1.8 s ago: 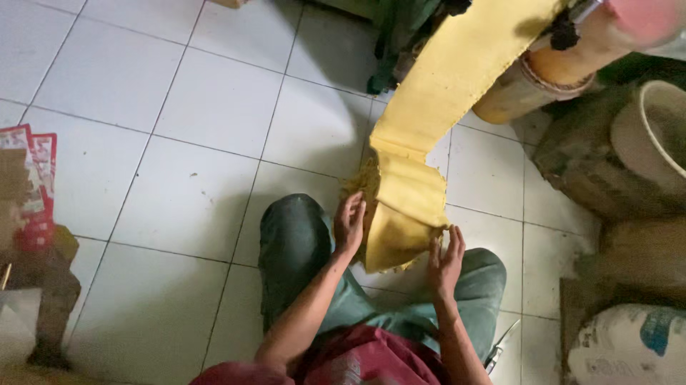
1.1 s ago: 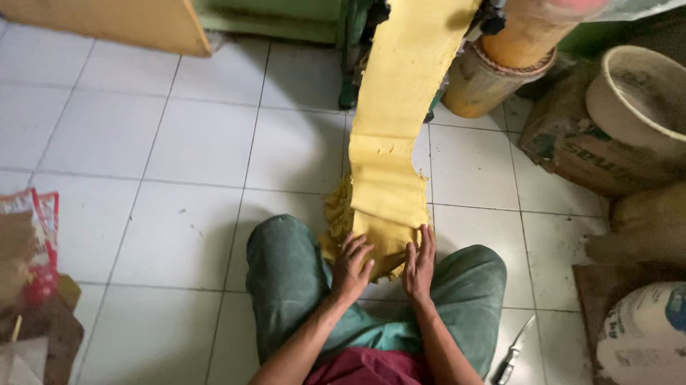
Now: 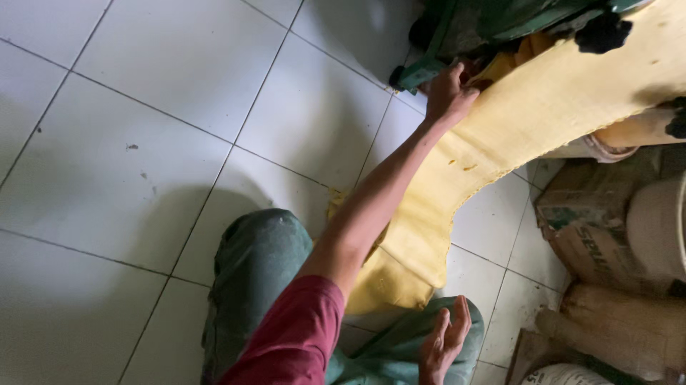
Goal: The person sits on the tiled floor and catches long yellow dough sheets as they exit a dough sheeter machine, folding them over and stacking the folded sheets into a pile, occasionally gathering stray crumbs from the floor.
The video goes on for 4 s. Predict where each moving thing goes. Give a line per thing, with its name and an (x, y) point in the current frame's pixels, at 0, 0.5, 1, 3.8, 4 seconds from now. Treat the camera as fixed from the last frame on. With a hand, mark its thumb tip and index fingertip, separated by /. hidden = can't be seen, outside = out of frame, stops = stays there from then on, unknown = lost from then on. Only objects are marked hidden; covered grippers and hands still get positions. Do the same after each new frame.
thin yellow dough sheet: (495, 67) (446, 102) (455, 94) (439, 122) (439, 122)
left hand: (482, 80)/(465, 50) (429, 114)/(414, 78) (456, 97)/(438, 98) (330, 160)/(324, 151) (331, 160)/(326, 152)
right hand: (445, 312)/(461, 300) (433, 305)/(450, 291) (427, 304)/(442, 292) (524, 81)/(560, 55) (525, 80)/(559, 56)

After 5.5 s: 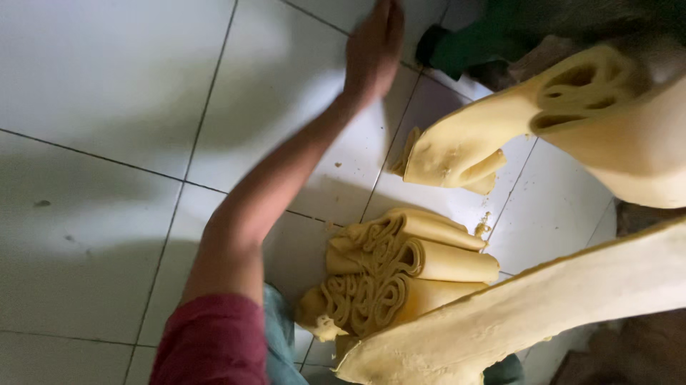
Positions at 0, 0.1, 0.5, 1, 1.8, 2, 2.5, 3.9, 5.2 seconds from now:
long yellow dough sheet with folded end: (439, 305) (439, 305) (439, 305) (439, 305) (418, 265) (403, 256) (371, 238) (425, 309) (425, 309)
left hand: (411, 21)/(408, 21) (406, 95)/(408, 77) (408, 106)/(422, 72) (395, 114)/(404, 88) (330, 191)/(341, 170) (296, 206)/(299, 189) (255, 228)/(288, 210) (388, 256)/(378, 201) (323, 306)/(320, 281)

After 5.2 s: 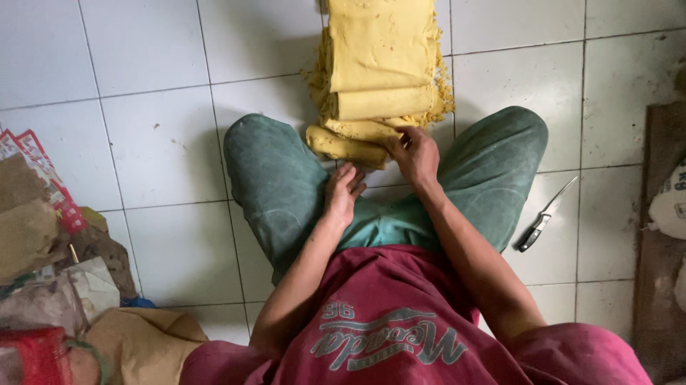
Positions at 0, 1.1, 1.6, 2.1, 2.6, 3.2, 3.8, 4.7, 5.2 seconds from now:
left hand: (353, 168)/(352, 161) (367, 168)/(369, 161) (365, 169)/(365, 162) (352, 193)/(340, 187) (337, 174)/(322, 163) (321, 162)/(308, 155) (283, 118)/(254, 125) (296, 90)/(291, 70) (305, 84)/(307, 78)
right hand: (387, 141)/(396, 134) (394, 117)/(401, 118) (595, 163)/(594, 164) (487, 168)/(485, 153) (351, 199)/(339, 182) (366, 156)/(357, 144) (439, 148)/(436, 139) (525, 150)/(544, 135) (508, 147)/(518, 141)

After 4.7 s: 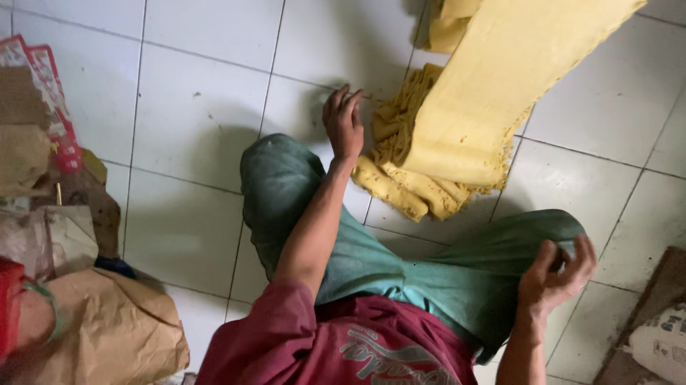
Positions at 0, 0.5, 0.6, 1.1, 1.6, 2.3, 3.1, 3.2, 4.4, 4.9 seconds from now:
long yellow dough sheet with folded end: (450, 139) (450, 139) (450, 139) (450, 139) (450, 139) (450, 139) (433, 152) (431, 152) (459, 124) (463, 111)
yellow dough crumbs: (500, 177) (500, 177) (500, 177) (500, 177) (500, 177) (500, 177) (465, 197) (460, 198) (470, 193) (435, 198)
left hand: (356, 104)/(361, 84) (366, 99)/(371, 95) (364, 98)/(372, 93) (367, 110)/(380, 91) (353, 135)/(348, 121) (377, 225)/(377, 218) (374, 183)/(379, 181) (373, 180)/(382, 181) (425, 172)/(461, 142) (441, 143)/(471, 92)
right hand: (558, 250)/(581, 245) (543, 241)/(554, 239) (542, 242)/(553, 238) (533, 238)/(548, 234) (454, 181)/(464, 171) (521, 142)/(526, 127) (439, 224)/(480, 162) (436, 219)/(478, 168) (518, 133)/(523, 122) (415, 209)/(452, 169)

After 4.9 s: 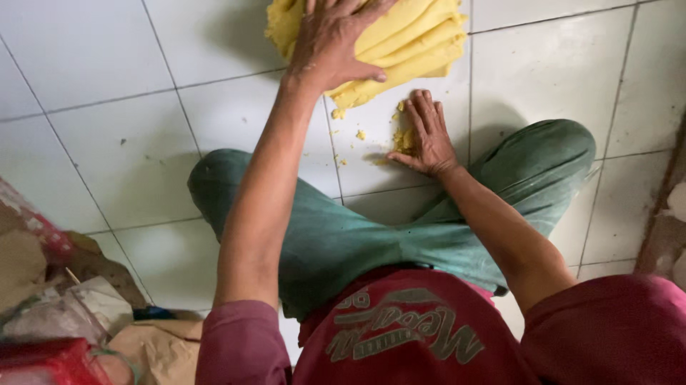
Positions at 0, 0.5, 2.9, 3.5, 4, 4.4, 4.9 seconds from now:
long yellow dough sheet with folded end: (375, 37) (380, 21) (354, 63) (373, 41) (383, 51) (383, 51) (381, 41)
yellow dough crumbs: (402, 139) (352, 116) (401, 136) (401, 136) (401, 136) (375, 137) (369, 135)
left hand: (381, 77)/(386, 3) (391, 70)/outside (368, 147)/(337, 135) (374, 91)/(349, 37) (439, 184)/(459, 163) (407, 158)/(416, 137) (404, 88)/(364, 36)
right hand: (390, 155)/(413, 96) (337, 159)/(359, 104) (409, 54)/outside (393, 68)/(384, 2) outside outside (443, 29)/(439, 10)

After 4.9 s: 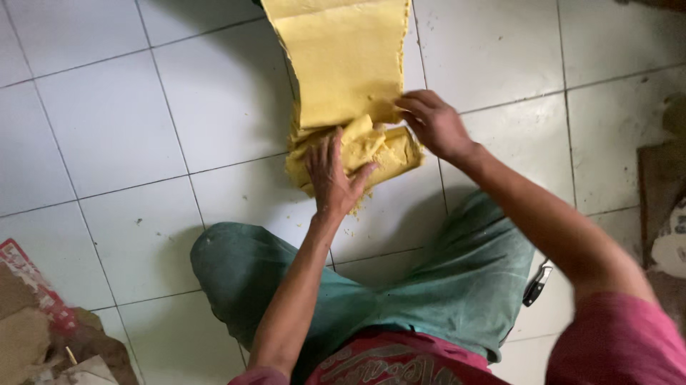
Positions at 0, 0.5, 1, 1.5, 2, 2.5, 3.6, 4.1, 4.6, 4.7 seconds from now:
long yellow dough sheet with folded end: (352, 134) (344, 141) (348, 143) (352, 136) (361, 120) (368, 121) (371, 117) (360, 131) stops
left hand: (376, 167)/(339, 130) (383, 204)/(363, 169) (400, 215)/(384, 185) (303, 121)/(280, 107) (336, 119)/(319, 100) (336, 133)/(337, 107) (336, 121)/(327, 105) (251, 169)/(218, 177) (293, 151)/(293, 149) (295, 135)/(298, 139)
right hand: (403, 120)/(397, 107) (374, 96)/(374, 92) (428, 127)/(424, 119) (405, 97)/(403, 87) (393, 91)/(386, 83) (428, 104)/(400, 85) (406, 123)/(407, 106) (415, 196)/(437, 172) (438, 149)/(430, 153) (433, 148)/(420, 155)

